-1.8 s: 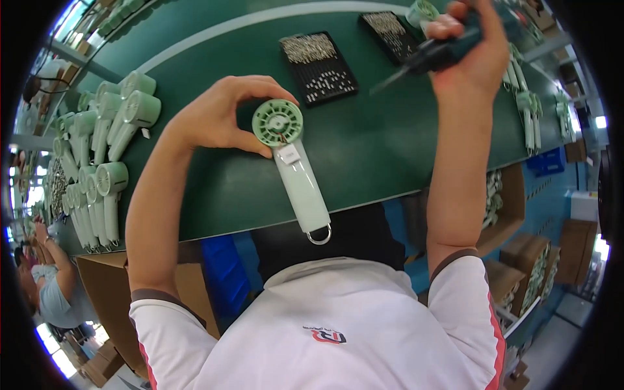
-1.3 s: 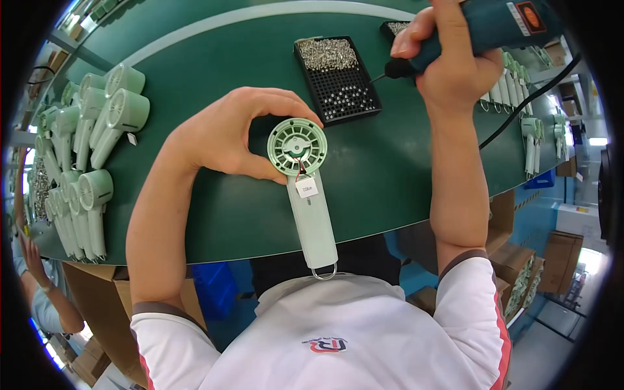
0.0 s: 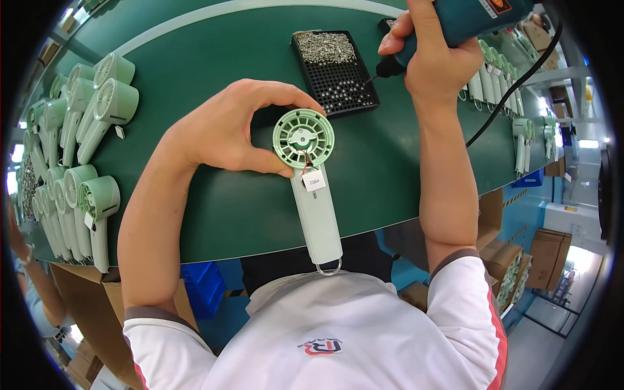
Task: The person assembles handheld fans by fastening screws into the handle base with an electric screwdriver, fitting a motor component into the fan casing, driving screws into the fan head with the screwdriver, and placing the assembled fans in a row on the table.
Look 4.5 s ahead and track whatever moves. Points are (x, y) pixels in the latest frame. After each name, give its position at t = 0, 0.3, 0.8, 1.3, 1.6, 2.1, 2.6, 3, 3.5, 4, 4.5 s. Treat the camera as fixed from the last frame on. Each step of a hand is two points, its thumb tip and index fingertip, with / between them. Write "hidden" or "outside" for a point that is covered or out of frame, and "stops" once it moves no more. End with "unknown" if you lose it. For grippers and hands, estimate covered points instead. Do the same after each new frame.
teal electric screwdriver: (450, 24) (465, 28) (433, 76) (414, 64) (396, 49) (381, 11) (526, 41) (454, 14) (445, 17) (442, 13) (435, 7)
left hand: (290, 170)/(319, 117) (289, 172)/(319, 118) (288, 169)/(317, 113) (287, 172)/(317, 118) (289, 171)/(317, 118) (293, 168)/(305, 123) (292, 168)/(321, 116) stops
right hand: outside/(405, 6) outside/(427, 5) outside outside outside (226, 84)/(238, 82) outside outside outside/(393, 1) outside/(393, 4) outside/(388, 11)

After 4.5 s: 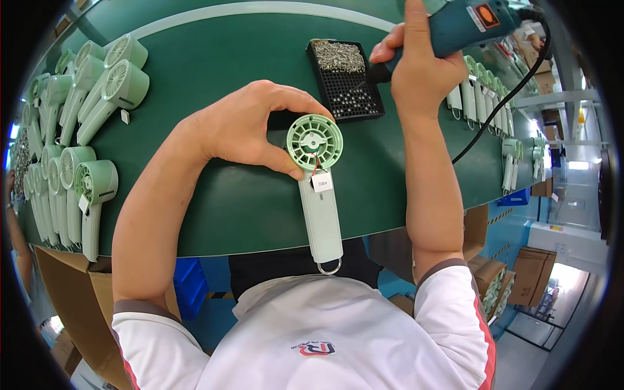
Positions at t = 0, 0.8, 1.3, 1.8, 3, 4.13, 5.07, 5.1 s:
teal electric screwdriver: (444, 34) (477, 55) (472, 78) (423, 38) (463, 48) (498, 99) (432, 85) (419, 84)
left hand: (296, 173)/(327, 126) (298, 176)/(328, 125) (298, 172)/(326, 120) (297, 169)/(314, 128) (295, 174)/(327, 125) (296, 173)/(328, 125) (296, 177)/(325, 127) (292, 176)/(320, 126)
right hand: (416, 4)/(401, 33) (477, 13)/(447, 9) (501, 40)/outside (340, 16)/(333, 28) (439, 13)/(426, 37) (530, 77)/(489, 42) (348, 75)/(358, 63) (342, 76)/(353, 67)

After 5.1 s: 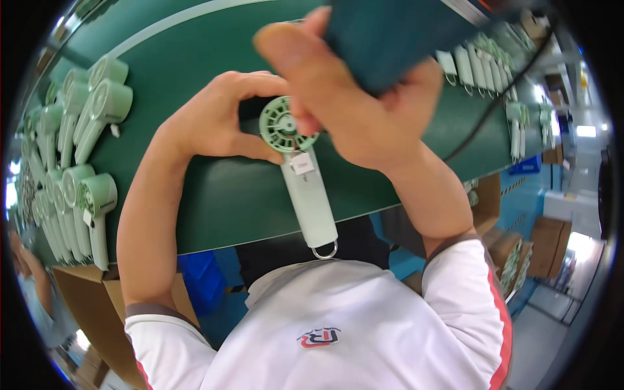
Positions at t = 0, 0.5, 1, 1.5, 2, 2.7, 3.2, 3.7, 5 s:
mint green handheld fan: (304, 175) (276, 171) (235, 164) (308, 141) (351, 147) (491, 153) (515, 144) (514, 135) (529, 152)
teal electric screwdriver: (385, 39) outside (483, 82) (402, 207) (431, 192) (492, 204) (516, 172) (515, 161) (530, 182)
mint green handheld fan: (97, 217) (97, 217) (97, 217) (97, 217) (97, 217) (97, 217) (97, 217) (97, 217) (107, 204)
left hand: (279, 158)/(302, 104) (255, 157)/(269, 84) (228, 157)/(268, 94) (287, 132)/(300, 68) (306, 87)/(327, 76) (302, 104)/(338, 64) (285, 93)/(323, 72) (293, 104)/(324, 93) (120, 223)/(99, 210)
right hand: (295, 45)/(308, 34) (281, 43)/(312, 29) (519, 9)/(485, 27) (356, 256)/(373, 203) (392, 207)/(397, 187) (482, 187)/(481, 184) (506, 160)/(508, 163) (504, 152)/(505, 160) (548, 188)/(544, 168)

